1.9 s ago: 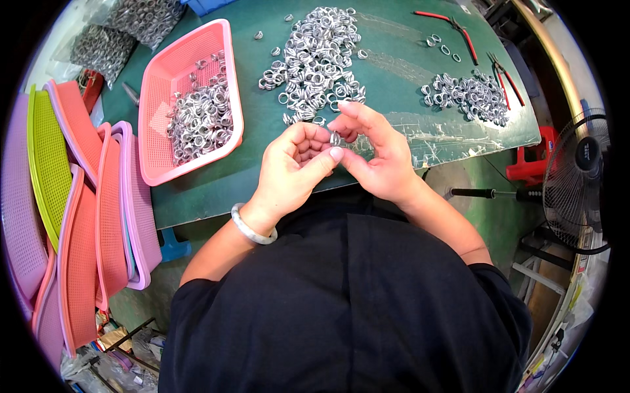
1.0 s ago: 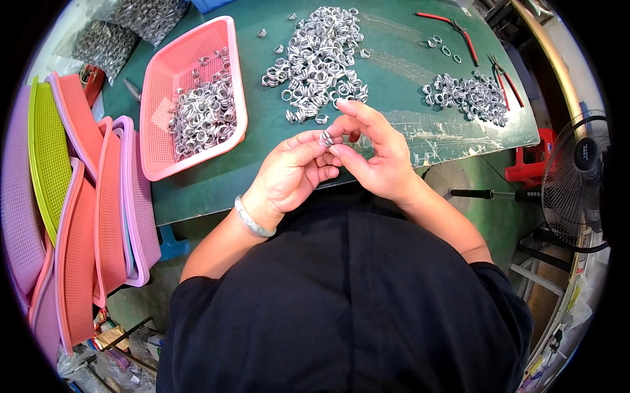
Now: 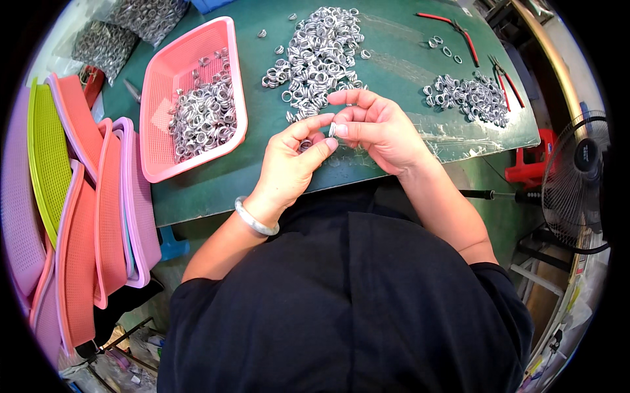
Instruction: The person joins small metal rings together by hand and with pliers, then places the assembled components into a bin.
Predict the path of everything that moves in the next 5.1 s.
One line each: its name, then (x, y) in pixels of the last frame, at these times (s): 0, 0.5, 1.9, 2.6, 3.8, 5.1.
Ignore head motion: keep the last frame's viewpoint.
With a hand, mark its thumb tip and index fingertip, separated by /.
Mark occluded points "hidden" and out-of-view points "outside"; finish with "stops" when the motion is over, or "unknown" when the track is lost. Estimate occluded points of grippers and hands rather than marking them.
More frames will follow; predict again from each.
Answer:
left hand: (334, 143)/(334, 121) (328, 143)/(331, 124) (330, 144)/(326, 141) (328, 145)/(329, 134) (331, 147)/(329, 145) (332, 150)/(331, 147)
right hand: (342, 125)/(333, 101) (343, 130)/(337, 100) (342, 129)/(338, 104) (342, 138)/(346, 99) (344, 146)/(346, 108) (346, 144)/(345, 104)

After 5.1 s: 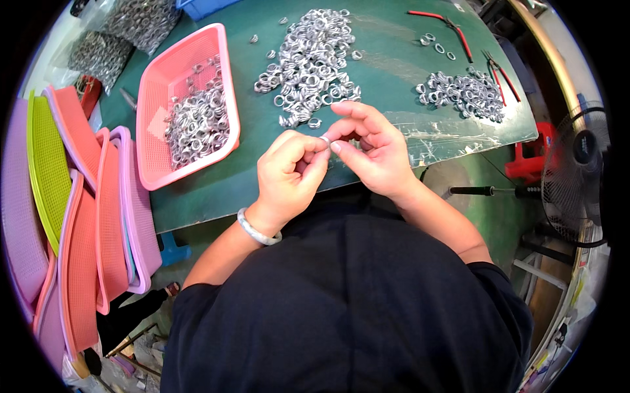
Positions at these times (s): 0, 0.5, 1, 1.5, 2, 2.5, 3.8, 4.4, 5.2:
silver metal ring: hidden (274, 152) (275, 152) (288, 154) (288, 155) (289, 156) hidden (297, 158) (297, 159)
silver metal ring: (314, 123) (314, 123) (314, 123) (315, 133) (315, 137) (317, 138) (319, 146) (310, 140) hidden
left hand: (324, 153)/(322, 150) (298, 143)/(295, 141) (296, 143)/(294, 137) (314, 148)/(311, 130) (316, 148)/(318, 134) (314, 151)/(316, 134) (314, 142)/(321, 146) (299, 138)/(307, 143) (299, 137)/(308, 131)
right hand: (337, 146)/(334, 107) (441, 90)/(439, 73) (330, 132)/(318, 115) (324, 135)/(317, 105) (329, 138)/(322, 109) (330, 141)/(322, 111) (325, 153)/(320, 114) (330, 131)/(331, 91) (322, 101)/(309, 81)

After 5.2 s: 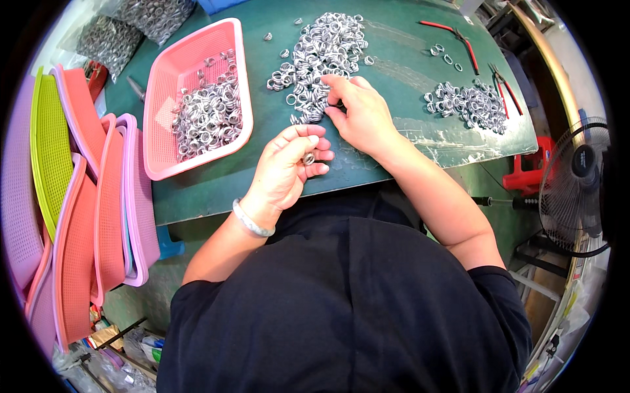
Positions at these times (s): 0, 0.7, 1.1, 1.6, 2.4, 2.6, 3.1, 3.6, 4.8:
silver metal ring: (308, 158) (303, 141) (303, 144) (297, 146) (300, 151) (309, 148) (313, 149) (313, 150) (313, 155)
silver metal ring: hidden (331, 124) (333, 128) (378, 104) hidden hidden hidden hidden hidden
silver metal ring: hidden hidden hidden hidden hidden (360, 111) (345, 132) stops
left hand: (311, 136)/(320, 131) (332, 132)/(331, 121) (335, 136)/(332, 127) (326, 138)/(325, 128) (327, 144)/(329, 137) (337, 142)/(337, 130) (347, 144)/(345, 127) (348, 145)/(345, 132) (348, 150)/(338, 139)
right hand: (335, 103)/(324, 82) (342, 130)/(341, 93) (342, 135)/(343, 95) (386, 110)/(385, 91) (372, 106)/(364, 90) (363, 112)/(357, 95) (352, 129)/(341, 109) unknown

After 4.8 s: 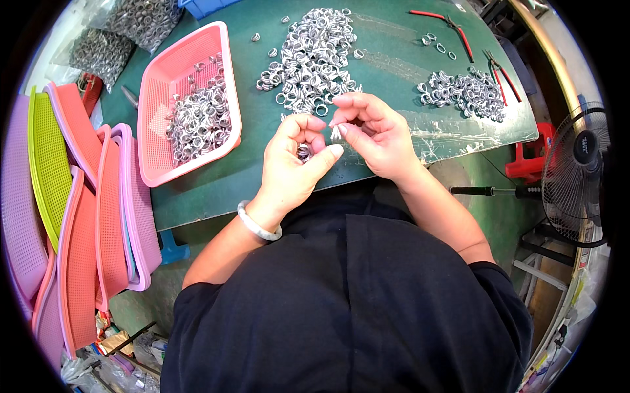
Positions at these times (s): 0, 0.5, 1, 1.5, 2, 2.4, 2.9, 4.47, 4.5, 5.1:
silver metal ring: (303, 154) (307, 158) (311, 162) (313, 163) (312, 158) (311, 160) hidden hidden hidden hidden
silver metal ring: (336, 132) (330, 131) (329, 129) (327, 128) (310, 148) hidden hidden hidden hidden hidden
silver metal ring: hidden hidden hidden hidden hidden (362, 93) (339, 124) (332, 127) (332, 128) (326, 126)
left hand: (338, 147)/(328, 136) (324, 137)/(327, 134) (315, 129)/(326, 135) (316, 127)/(330, 138) (313, 136)/(315, 135) (317, 138)/(322, 131) (342, 135)/(335, 117) (322, 133)/(320, 135) stops
right hand: (342, 130)/(336, 100) (341, 136)/(340, 106) (338, 138)/(337, 99) (337, 134)/(335, 97) (369, 97)/(362, 73) (373, 93)/(364, 77) (353, 122)/(340, 99) (337, 133)/(331, 102) (337, 133)/(332, 101) (335, 126)/(334, 99)

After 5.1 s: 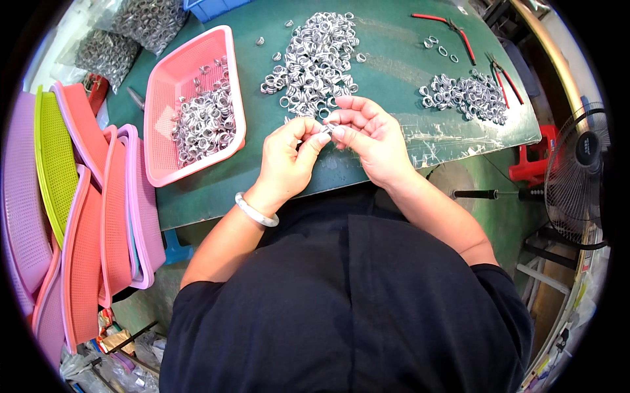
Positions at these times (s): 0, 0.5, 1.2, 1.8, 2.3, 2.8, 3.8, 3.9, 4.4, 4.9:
silver metal ring: (329, 129) (342, 115) (327, 131) (323, 139) (323, 140) (323, 137) (422, 93) hidden hidden hidden
left hand: (327, 135)/(322, 137) (317, 140)/(317, 126) (323, 134)/(329, 120) (318, 141)/(329, 128) (318, 141)/(329, 126) (320, 139)/(328, 126) (319, 144)/(320, 129) (323, 137)/(322, 126) (333, 141)/(334, 133) (332, 145)/(335, 135)
right hand: (338, 128)/(337, 102) (352, 115)/(345, 91) (339, 135)/(332, 111) (333, 144)/(329, 112) (330, 147)/(328, 112) (331, 143)/(331, 112) (422, 98)/(423, 80) (425, 99)/(425, 82) (353, 140)/(348, 109) (347, 141)/(344, 110)

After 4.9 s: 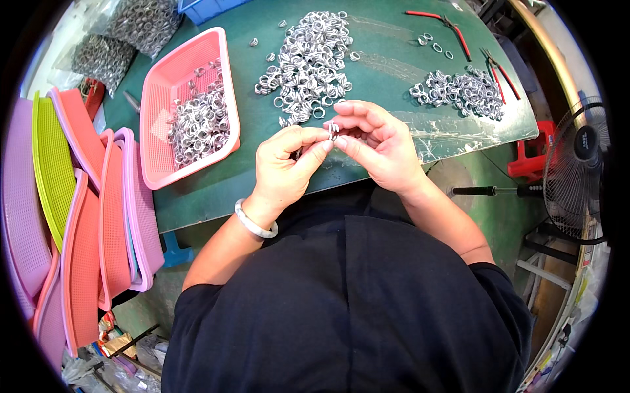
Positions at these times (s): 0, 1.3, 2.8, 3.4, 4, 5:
silver metal ring: (333, 131) (332, 133) (328, 137) (325, 140) (322, 144) hidden
silver metal ring: (341, 104) (341, 104) (341, 104) (341, 104) (341, 104) (333, 121)
left hand: (326, 145)/(329, 135) (327, 147)/(329, 134) (321, 140)/(328, 134) (319, 137)/(325, 147) (312, 134)/(321, 142) (324, 132)/(329, 120)
right hand: (341, 141)/(337, 109) (340, 142)/(340, 109) (341, 147)/(340, 111) (337, 144)/(333, 112) (355, 116)/(350, 94) (343, 129)/(342, 96)

